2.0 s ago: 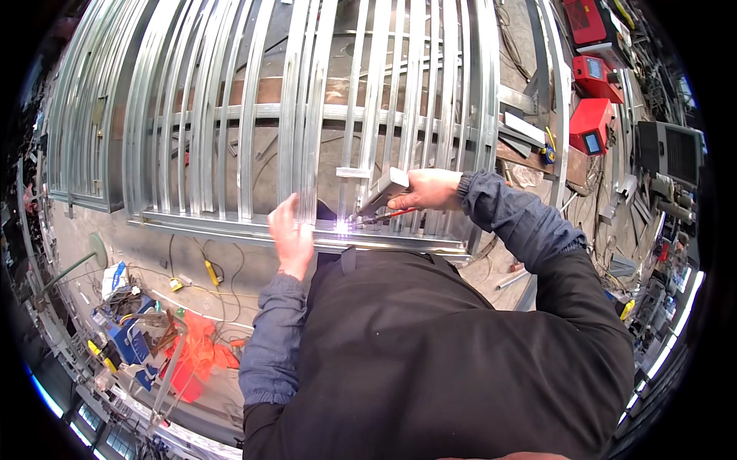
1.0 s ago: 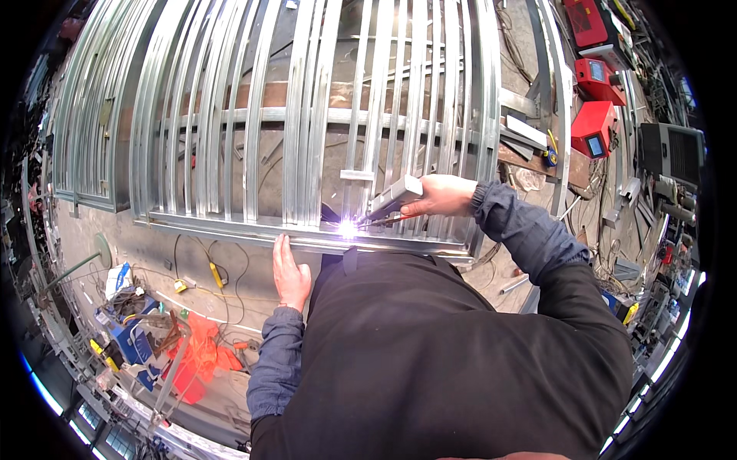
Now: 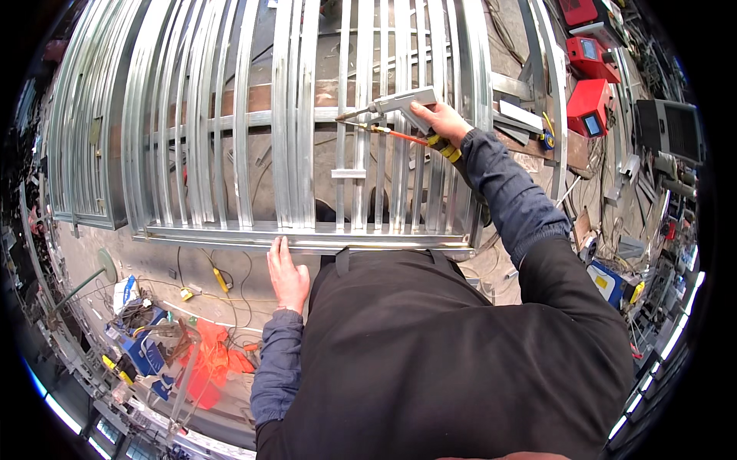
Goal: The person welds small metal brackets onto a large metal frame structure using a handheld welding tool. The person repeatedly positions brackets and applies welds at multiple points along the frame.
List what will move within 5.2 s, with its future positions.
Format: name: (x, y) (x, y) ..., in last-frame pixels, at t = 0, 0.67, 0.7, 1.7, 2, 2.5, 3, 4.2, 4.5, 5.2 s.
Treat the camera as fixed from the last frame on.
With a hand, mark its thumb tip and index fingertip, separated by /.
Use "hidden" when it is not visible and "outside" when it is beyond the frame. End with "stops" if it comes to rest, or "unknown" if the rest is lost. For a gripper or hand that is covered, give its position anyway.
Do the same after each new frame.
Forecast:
small metal spacer bracket: (349, 174) (347, 174) (344, 173) (350, 174) (346, 182) (339, 209) (331, 194) (332, 181) stops
wide galvanized steel bar: (306, 103) (306, 103) (306, 103) (306, 103) (306, 103) (306, 103) (306, 103) (302, 87) (305, 94) (319, 99)
left hand: (295, 266)/(283, 237) (301, 218)/(295, 197) (299, 217)/(294, 197) (301, 218)/(303, 189) (300, 221)/(303, 191) (301, 220)/(304, 191) (309, 200)/(275, 167) (314, 212)/(295, 183) (323, 210)/(297, 189) (320, 215)/(312, 190)
right hand: (411, 104)/(410, 115) (355, 187)/(351, 164) (353, 184)/(350, 161) (363, 182)/(361, 173) (362, 191)/(362, 182) (351, 220)/(341, 197) (332, 204)/(329, 189) (336, 190)/(340, 179) (339, 194)/(342, 183) (351, 196)/(348, 181)

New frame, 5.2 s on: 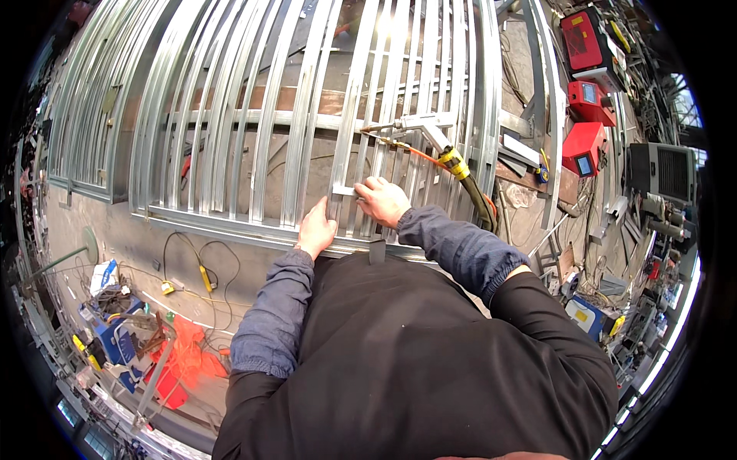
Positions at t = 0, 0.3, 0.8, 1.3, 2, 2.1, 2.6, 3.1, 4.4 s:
silver handheld welding gun: (427, 123) (427, 123) (428, 123) (446, 139) (389, 202) (384, 203) (379, 201) (378, 201) (372, 202)
left hand: (329, 220)/(323, 196) (328, 221)/(325, 197) (327, 219)/(325, 195) (327, 219)/(328, 198) (322, 206)/(326, 204) stops
right hand: (362, 205)/(361, 191) (366, 199)/(366, 184) (438, 152)/(447, 142) (448, 161)/(444, 149) (395, 222)/(387, 209) (391, 223)/(384, 209) (384, 220)/(379, 210) (384, 220)/(380, 213) (375, 220)/(369, 210)

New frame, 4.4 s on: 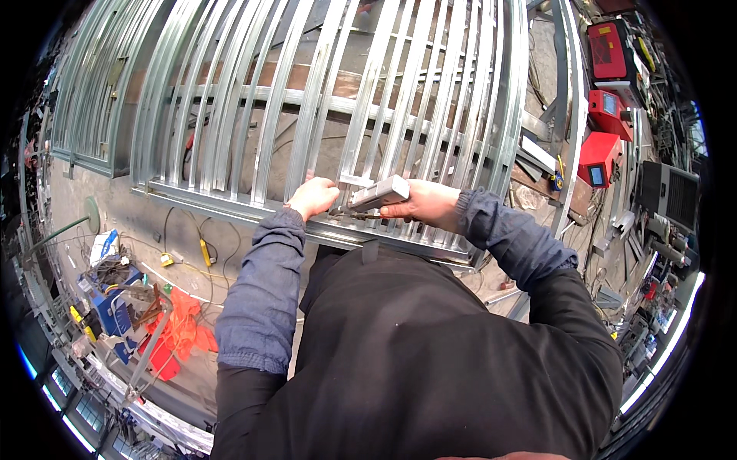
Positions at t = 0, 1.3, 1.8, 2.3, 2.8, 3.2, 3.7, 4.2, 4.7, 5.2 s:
silver handheld welding gun: (381, 194) (375, 197) (411, 143) (451, 121) (455, 114) (465, 119) (473, 134) (482, 124) stops
wide galvanized steel bar: (363, 103) (384, 29) stops
left hand: (334, 191)/(332, 192) (271, 216)/(270, 197) (278, 285)/(272, 274) (274, 276)/(274, 266) (273, 209)/(277, 197) (285, 200)/(285, 183) (289, 210)/(290, 191) (282, 212)/(284, 187) (316, 205)/(316, 183) (314, 203)/(317, 184)
right hand: (382, 214)/(376, 202) (377, 218)/(372, 205) (410, 158)/(403, 151) (459, 123)/(449, 129) (459, 155)/(477, 143) (477, 189)/(490, 180) (466, 198)/(478, 197) (464, 181)/(477, 181) (375, 190)/(382, 166) (361, 185)/(361, 177)

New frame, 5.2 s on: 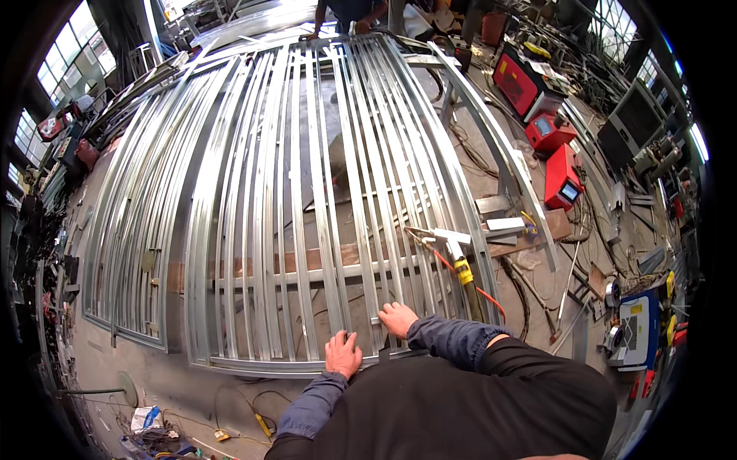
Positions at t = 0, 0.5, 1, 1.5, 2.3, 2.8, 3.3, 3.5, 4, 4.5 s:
small metal spacer bracket: (378, 321) (375, 316) (361, 315) (357, 318) stops
left hand: (358, 349)/(355, 334) (357, 350)/(355, 338) (352, 349)/(352, 338) (360, 349)/(353, 333) (356, 348)/(344, 333) (345, 332)/(334, 332) (339, 341)/(326, 335) (342, 340)/(322, 327) (359, 337)/(349, 338) (360, 342)/(357, 344)
right hand: (388, 323)/(385, 318) (386, 326)/(383, 314) (370, 320)/(366, 312) (368, 323)/(365, 316) stops

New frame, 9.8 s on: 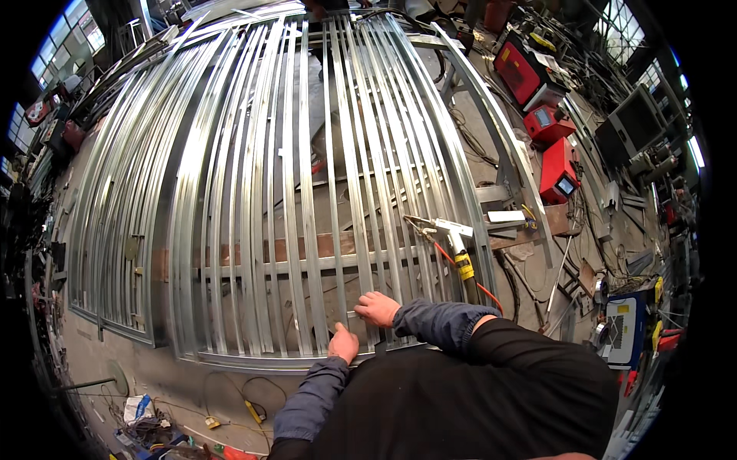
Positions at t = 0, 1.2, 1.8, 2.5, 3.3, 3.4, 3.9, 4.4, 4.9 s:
thin galvanized steel bar: (333, 193) (339, 223) (339, 224) (342, 228) (346, 237) (346, 239) (345, 236) stops
right hand: (363, 319)/(358, 311) (358, 319)/(356, 309) (341, 306)/(342, 298) (366, 286)/(358, 278) (347, 305)/(353, 298) (347, 305)/(354, 299) (353, 310)/(354, 300) (370, 323)/(368, 314) (370, 321)/(368, 312)

